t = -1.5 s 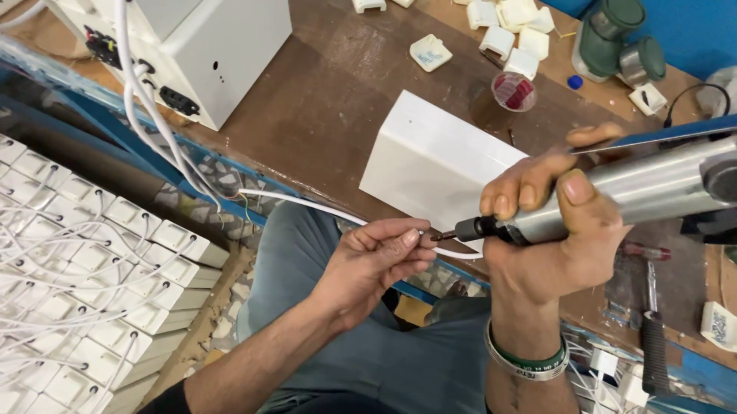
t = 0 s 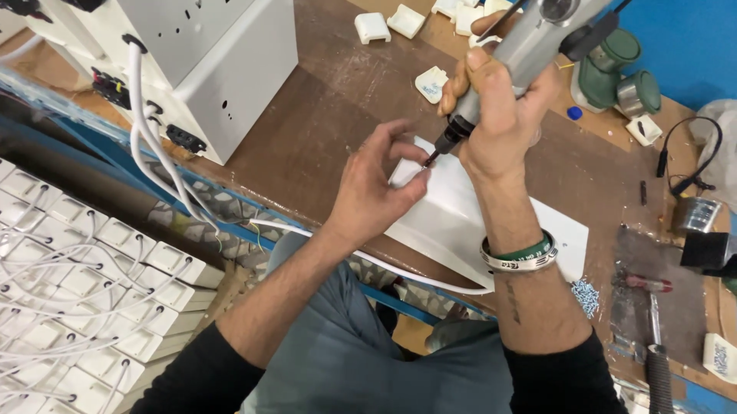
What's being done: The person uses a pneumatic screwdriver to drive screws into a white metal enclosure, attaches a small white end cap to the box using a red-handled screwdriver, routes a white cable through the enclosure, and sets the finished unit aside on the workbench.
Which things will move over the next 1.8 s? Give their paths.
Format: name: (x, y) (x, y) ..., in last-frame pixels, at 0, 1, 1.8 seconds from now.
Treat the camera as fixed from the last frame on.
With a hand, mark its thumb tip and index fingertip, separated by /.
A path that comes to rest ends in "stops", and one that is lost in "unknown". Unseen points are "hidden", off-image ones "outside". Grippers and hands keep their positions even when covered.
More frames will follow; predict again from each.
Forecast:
silver pneumatic screwdriver: (524, 55) (494, 57) (498, 68)
right hand: (482, 61)/(485, 42) (454, 87)/(433, 66) (451, 103)/(444, 79)

